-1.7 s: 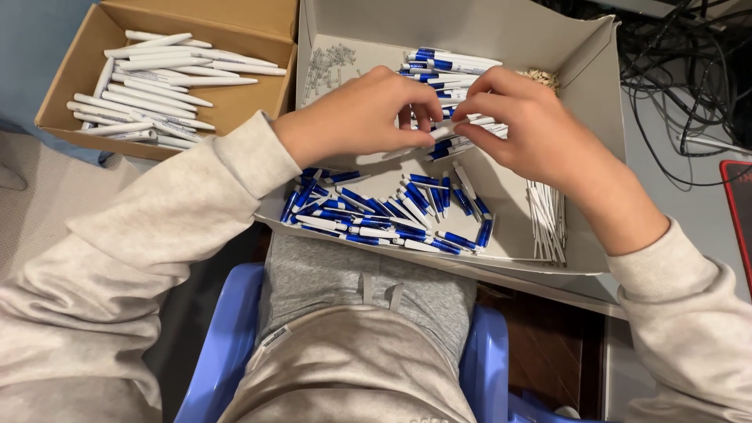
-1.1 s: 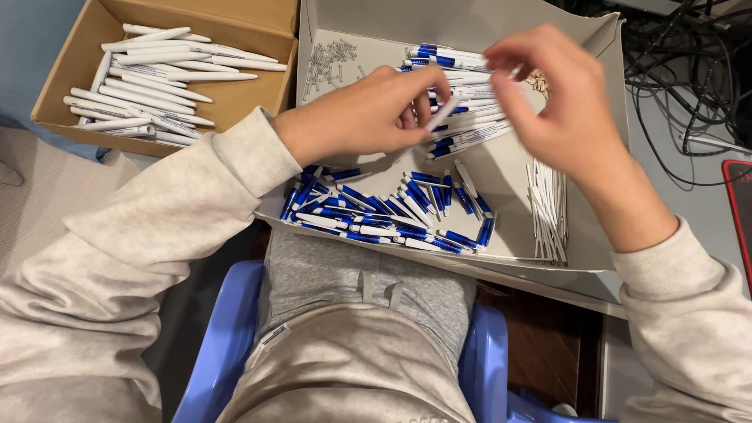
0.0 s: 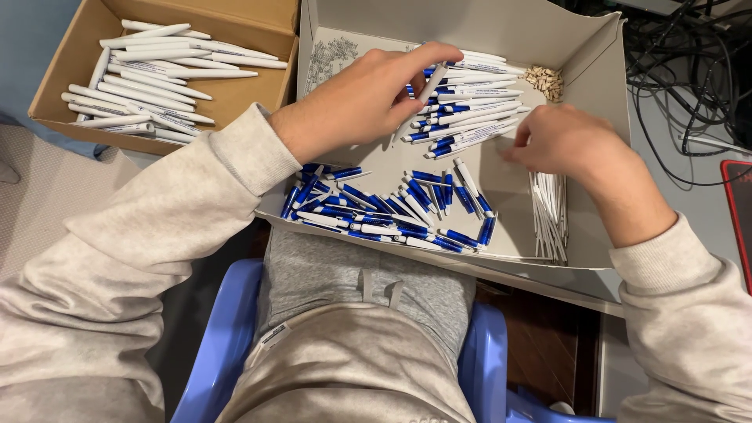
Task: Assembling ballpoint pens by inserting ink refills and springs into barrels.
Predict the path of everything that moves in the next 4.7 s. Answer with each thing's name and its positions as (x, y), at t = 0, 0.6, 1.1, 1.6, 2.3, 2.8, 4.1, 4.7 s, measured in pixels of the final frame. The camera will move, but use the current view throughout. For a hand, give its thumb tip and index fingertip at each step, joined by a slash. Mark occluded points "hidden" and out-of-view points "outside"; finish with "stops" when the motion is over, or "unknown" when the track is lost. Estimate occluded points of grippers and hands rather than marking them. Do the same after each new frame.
white pen barrel: (424, 94) (424, 96) (419, 89) (418, 125) (435, 147) (435, 146) (439, 99) (437, 78)
blue pen cap with white clip: (429, 177) (429, 177) (429, 177) (429, 177) (429, 177) (429, 177) (441, 132) (439, 109)
left hand: (419, 101)/(460, 55) (423, 102)/(444, 69) (415, 99)/(444, 53) (408, 131)/(415, 132) (411, 173)/(412, 161) (413, 166)/(417, 157) (432, 133)/(429, 121) (436, 110)/(430, 98)
right hand: (499, 150)/(518, 159) (460, 165)/(469, 168) (463, 167)/(471, 171) (466, 160)/(474, 169) (571, 103)/(559, 110) (567, 93)/(557, 96) (484, 103)/(486, 96) (483, 103)/(485, 100)

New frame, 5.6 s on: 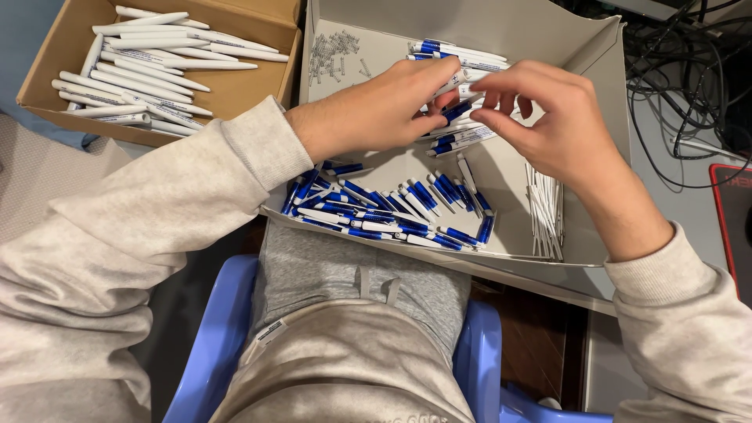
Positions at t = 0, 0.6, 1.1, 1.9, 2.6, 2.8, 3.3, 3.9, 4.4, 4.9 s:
white pen barrel: (442, 89) (441, 95) (445, 99) (448, 99) (444, 103) (442, 108) (432, 114) (435, 121) stops
blue pen cap with white clip: (458, 110) (468, 109) (515, 95) (499, 103) (501, 104) (493, 111) (481, 121) (479, 127) (479, 128) (471, 130)
small beige click insert: (462, 76) (464, 81) (474, 96) hidden hidden hidden hidden hidden hidden hidden
left hand: (448, 119)/(436, 107) (454, 124)/(438, 111) (459, 108)/(447, 112) (459, 102)/(469, 102) (450, 109)/(458, 107) (443, 110)/(452, 108) (431, 119)/(445, 111) (442, 138)/(446, 119) (442, 122)/(445, 119) (440, 129)/(451, 120)
right hand: (473, 109)/(475, 94) (478, 107)/(480, 106) (512, 101)/(505, 87) (492, 110)/(497, 95) (484, 107)/(480, 98) (481, 122)/(467, 100) (480, 130)/(478, 117) (489, 118)/(488, 143) (484, 136)/(481, 103) (488, 124)/(475, 133)

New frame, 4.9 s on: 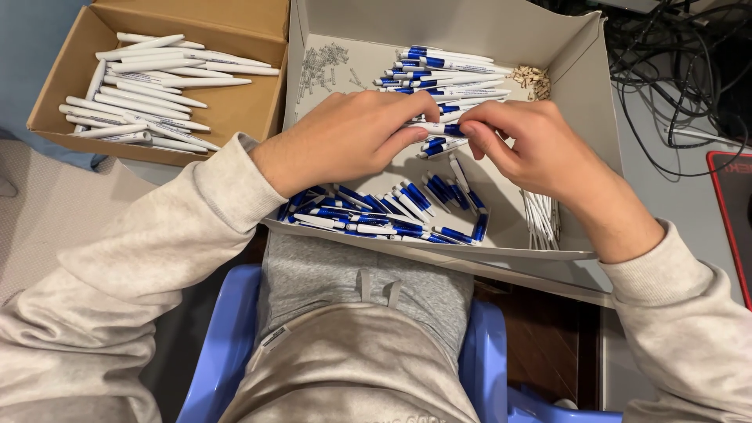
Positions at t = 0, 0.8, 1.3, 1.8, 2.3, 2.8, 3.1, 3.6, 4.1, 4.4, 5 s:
right hand: (471, 124)/(459, 133) (463, 136)/(454, 117) (464, 133)/(455, 123) (464, 142)/(452, 114) (463, 132)/(453, 131) (462, 139)/(451, 124) (463, 132)/(455, 133) (461, 136)/(453, 127) (463, 137)/(450, 122) (464, 138)/(451, 117) (464, 130)/(455, 121)

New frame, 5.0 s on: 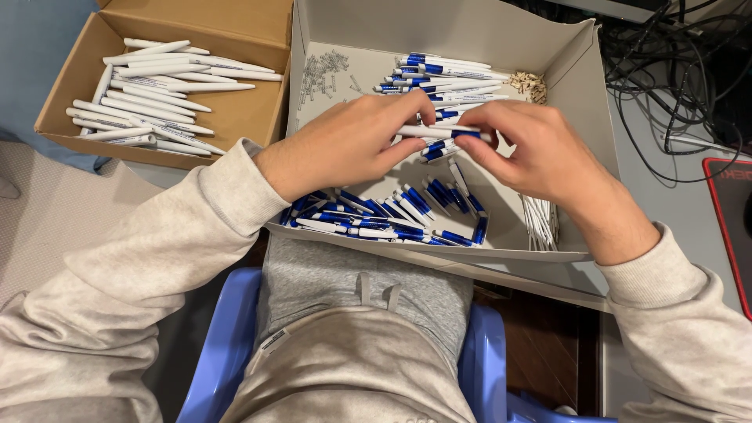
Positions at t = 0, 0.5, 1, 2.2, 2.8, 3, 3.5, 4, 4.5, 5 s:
white pen barrel: (416, 130) (420, 130) (421, 131) (424, 131) (425, 134) (427, 134) (430, 134) (425, 135) (431, 132) (433, 146)
blue pen cap with white clip: (468, 133) (467, 133) (468, 132) (468, 133) (467, 134) (465, 134) (471, 133) (469, 133) (470, 126) (484, 117)
left hand: (421, 142)/(426, 129) (419, 134)/(423, 141) (419, 132)/(420, 143) (421, 132)/(416, 149) (421, 133)/(417, 148) (421, 133)/(420, 146) (419, 131)/(431, 141) (417, 135)/(422, 147) (421, 133)/(420, 155) (416, 150)/(420, 162)
right hand: (463, 135)/(454, 126) (463, 136)/(460, 128) (463, 142)/(453, 117) (464, 138)/(454, 124) (463, 138)/(456, 129) (465, 136)/(459, 136) (462, 134)/(454, 128) (463, 137)/(454, 125) (463, 135)/(459, 126) (454, 142)/(465, 143)

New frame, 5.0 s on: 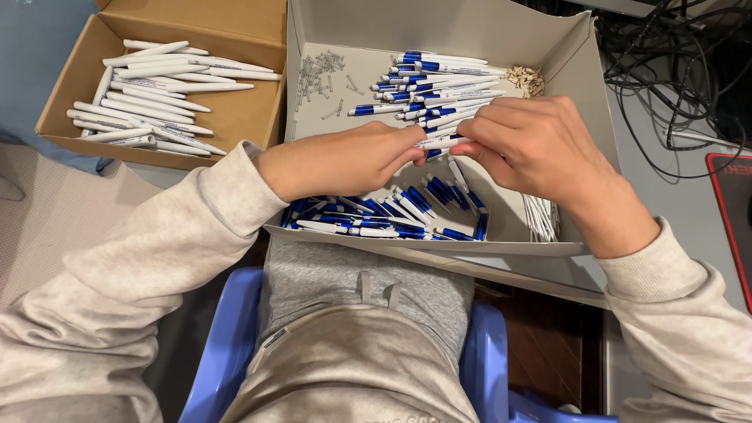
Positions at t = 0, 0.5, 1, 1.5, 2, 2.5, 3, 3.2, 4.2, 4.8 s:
white pen barrel: (432, 143) (442, 125) (447, 121) (448, 132) (476, 124) (504, 80) hidden hidden hidden hidden
blue pen cap with white clip: (483, 114) (497, 104) (501, 92) (493, 71) (519, 47) (504, 26) hidden hidden hidden hidden
left hand: (415, 148)/(420, 160) (426, 146)/(426, 149) (420, 131)/(410, 160) (435, 159)/(422, 171) (421, 145)/(421, 153) (349, 173)/(359, 154) (335, 205)/(339, 178) (335, 203)/(336, 179) (318, 107)/(330, 106) (323, 101)/(328, 109)
right hand: (453, 140)/(465, 140) (478, 101)/(480, 112) (496, 81)/(487, 87) (480, 82)/(470, 29) (507, 50)/(493, 22) (499, 45)/(487, 47) (443, 105)/(423, 65) (459, 152)/(431, 83) (514, 150)/(532, 155) (515, 188)/(532, 189)

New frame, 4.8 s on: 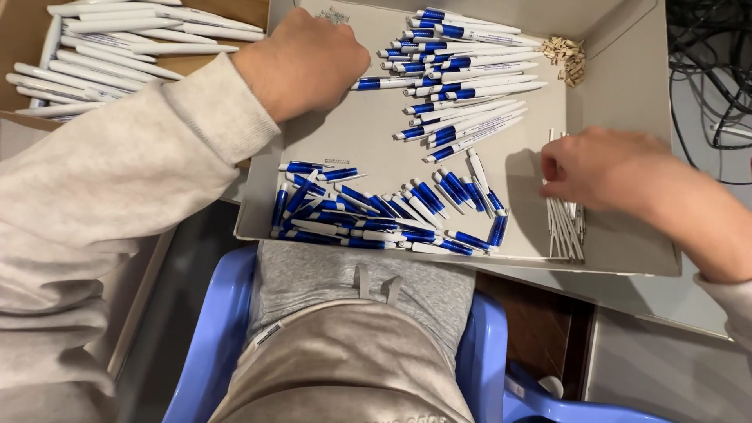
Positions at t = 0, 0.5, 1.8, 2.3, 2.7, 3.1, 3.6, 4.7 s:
small metal spring: hidden (364, 71) (436, 112) (434, 128) (438, 130) (439, 128) (445, 135) (453, 144)
thin white ink refill: hidden hidden (518, 127) (501, 137) (496, 138) (499, 136) (490, 141) (476, 149)
left hand: (325, 69)/(330, 78) (352, 65)/(349, 76) (429, 108)/(435, 111) (428, 128)/(421, 129) (424, 131)/(422, 135) (422, 126)/(418, 131) (429, 133)/(431, 138) (433, 141)/(413, 148)
right hand: (543, 187)/(561, 188) (570, 157)/(563, 157) (569, 122)/(534, 114) (526, 143)/(519, 139) (521, 144)/(510, 140) (525, 142)/(516, 140) (513, 145)/(500, 140) (493, 157)/(485, 153)

